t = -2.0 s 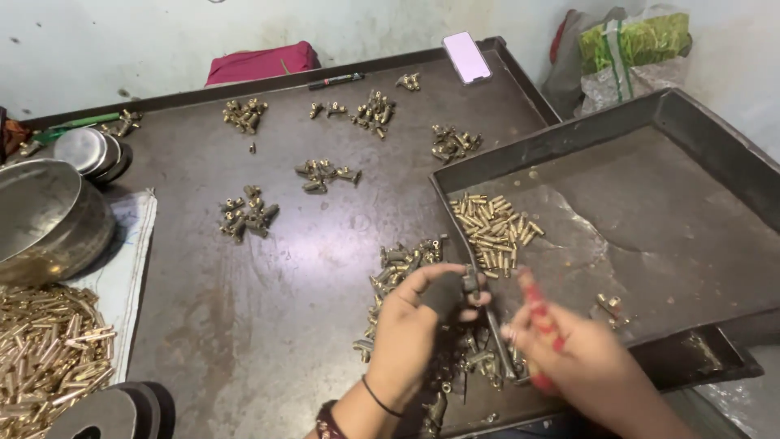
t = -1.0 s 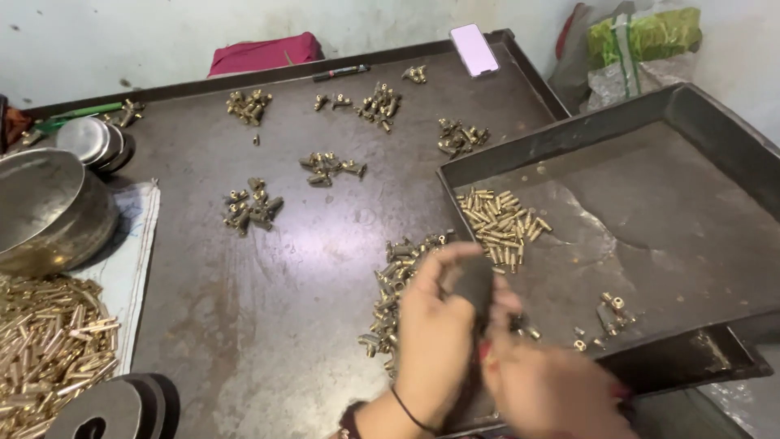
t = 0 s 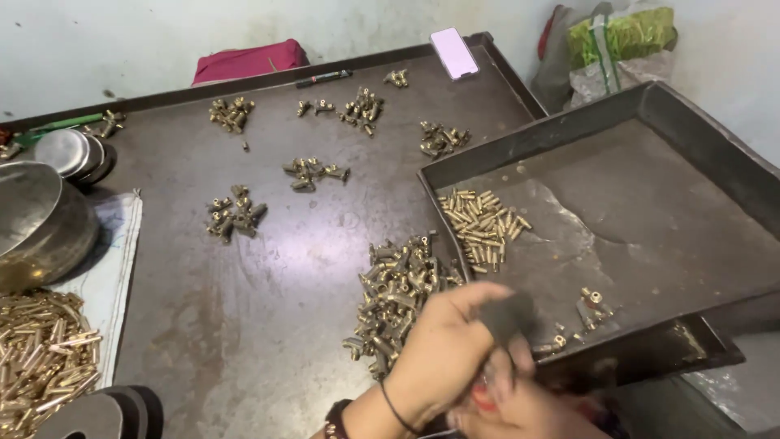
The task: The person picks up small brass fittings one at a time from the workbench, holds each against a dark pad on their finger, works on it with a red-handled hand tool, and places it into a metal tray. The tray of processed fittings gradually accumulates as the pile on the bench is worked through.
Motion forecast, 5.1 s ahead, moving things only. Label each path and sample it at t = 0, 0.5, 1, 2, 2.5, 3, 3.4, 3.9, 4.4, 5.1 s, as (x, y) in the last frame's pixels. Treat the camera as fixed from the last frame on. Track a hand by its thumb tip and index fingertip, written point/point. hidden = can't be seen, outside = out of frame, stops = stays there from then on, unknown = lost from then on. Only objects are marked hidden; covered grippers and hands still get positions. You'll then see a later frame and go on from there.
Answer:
red-handled pliers: (484, 395) (542, 354) (583, 279) (498, 351) (493, 375) (489, 397) (558, 327) (548, 284) (529, 315) (467, 389)
left hand: (516, 317)/(535, 314) (492, 291)/(519, 286) (436, 297)/(450, 271) (453, 279)/(466, 270) (516, 323)/(547, 339) (517, 320)/(541, 319) (488, 279)/(506, 263) (414, 283)/(426, 267) (444, 281)/(464, 270) (461, 301)/(488, 303)
right hand: (489, 387)/(496, 366) (523, 376)/(516, 388) (592, 299)/(610, 293) (481, 379)/(483, 375) (483, 376)/(495, 351) (504, 343)/(517, 333) (534, 359)/(524, 354) (558, 307)/(569, 296) (505, 334)/(512, 322) (454, 396)/(480, 390)

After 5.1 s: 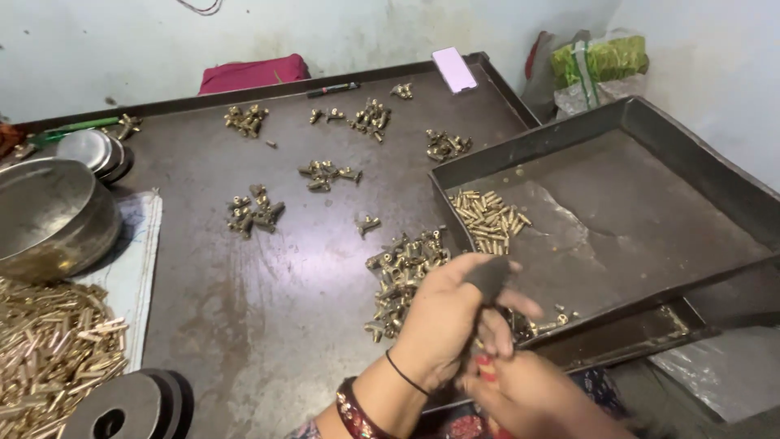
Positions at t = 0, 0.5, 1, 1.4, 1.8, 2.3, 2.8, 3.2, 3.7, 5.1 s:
red-handled pliers: (486, 367) (496, 367) (536, 304) (501, 290) (512, 276) (483, 294) (470, 286) (518, 268) (602, 254) (555, 259)
left hand: (495, 274)/(519, 276) (532, 282)/(554, 275) (472, 234)/(491, 235) (440, 255)/(449, 248) (451, 258)/(466, 258) (474, 239)/(478, 228) (464, 215)/(475, 207) (500, 227)/(515, 217) (497, 276)/(509, 261) (462, 273)/(475, 257)
right hand: (475, 373)/(497, 368) (471, 380)/(468, 354) (518, 324)/(521, 329) (506, 318)/(519, 319) (481, 284)/(490, 271) (480, 303)/(492, 301) (463, 298)/(478, 303) (490, 290)/(501, 292) (574, 266)/(579, 267) (540, 294)/(556, 279)

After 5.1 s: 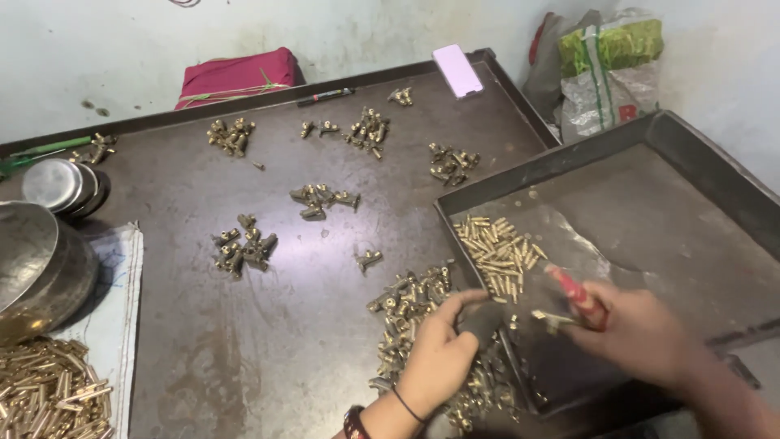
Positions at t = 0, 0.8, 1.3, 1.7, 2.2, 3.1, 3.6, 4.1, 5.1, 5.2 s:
red-handled pliers: (580, 299) (527, 357) (491, 358) (498, 370) (542, 369) (524, 288) (499, 359) (471, 401) (582, 366) (617, 343)
left hand: (481, 327)/(494, 306) (505, 322)/(522, 308) (500, 295)/(515, 259) (510, 295)/(529, 279) (528, 330)/(541, 322) (423, 312)/(435, 283) (441, 315)/(455, 278) (470, 316)/(490, 319) (539, 320)/(558, 323) (515, 303)/(530, 302)
right hand: (564, 339)/(582, 321) (508, 367)/(512, 353) (482, 391)/(485, 375) (503, 383)/(505, 378) (535, 382)/(535, 380) (521, 315)/(529, 306) (488, 377)/(504, 376) (462, 406)/(470, 405) (563, 397)/(554, 390) (579, 369)/(575, 365)

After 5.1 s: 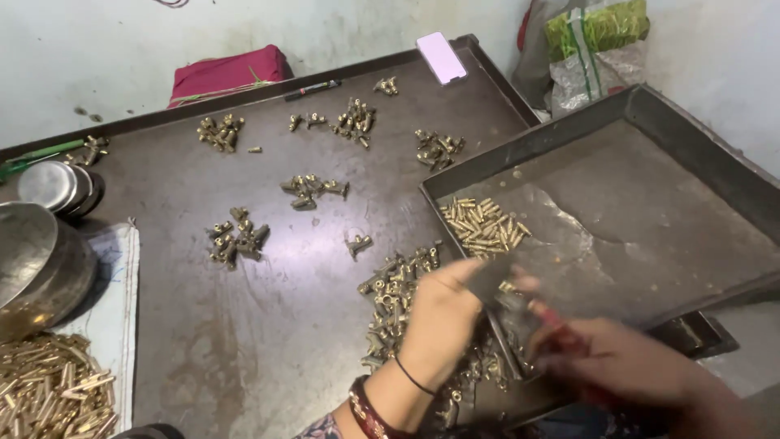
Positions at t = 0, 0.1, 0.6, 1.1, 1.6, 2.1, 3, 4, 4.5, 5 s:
red-handled pliers: (558, 330) (592, 308) (502, 313) (503, 319) (466, 355) (474, 371) (591, 308) (517, 303) (478, 337) (463, 372)
left hand: (510, 284)/(529, 287) (489, 271)/(503, 270) (423, 263)/(439, 272) (430, 272)/(445, 256) (460, 273)/(481, 263) (471, 292)/(487, 266) (471, 321)/(487, 297) (441, 307)/(458, 272) (464, 291)/(470, 283) (465, 283)/(480, 273)
right hand: (540, 360)/(533, 355) (556, 335)/(554, 332) (517, 343)/(520, 333) (482, 334)/(489, 308) (466, 354)/(479, 337) (460, 381)/(459, 349) (552, 323)/(546, 319) (473, 338)/(480, 306) (479, 354)/(486, 325) (451, 371)/(456, 347)

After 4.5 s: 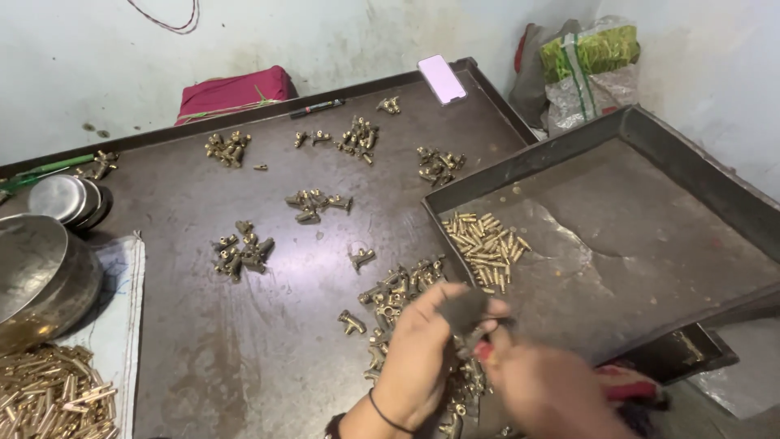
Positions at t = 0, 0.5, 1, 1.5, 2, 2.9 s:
red-handled pliers: (484, 351) (470, 386) (530, 380) (624, 341) (521, 371) (527, 378)
left hand: (472, 304)/(478, 296) (472, 296)/(487, 286) (503, 311)/(521, 313) (510, 340)/(526, 299) (476, 335)/(494, 314) (357, 268)/(355, 248)
right hand: (486, 367)/(492, 339) (459, 385)/(463, 361) (506, 412)/(512, 417) (579, 353)/(568, 358) (502, 360)/(508, 330) (520, 378)/(506, 357)

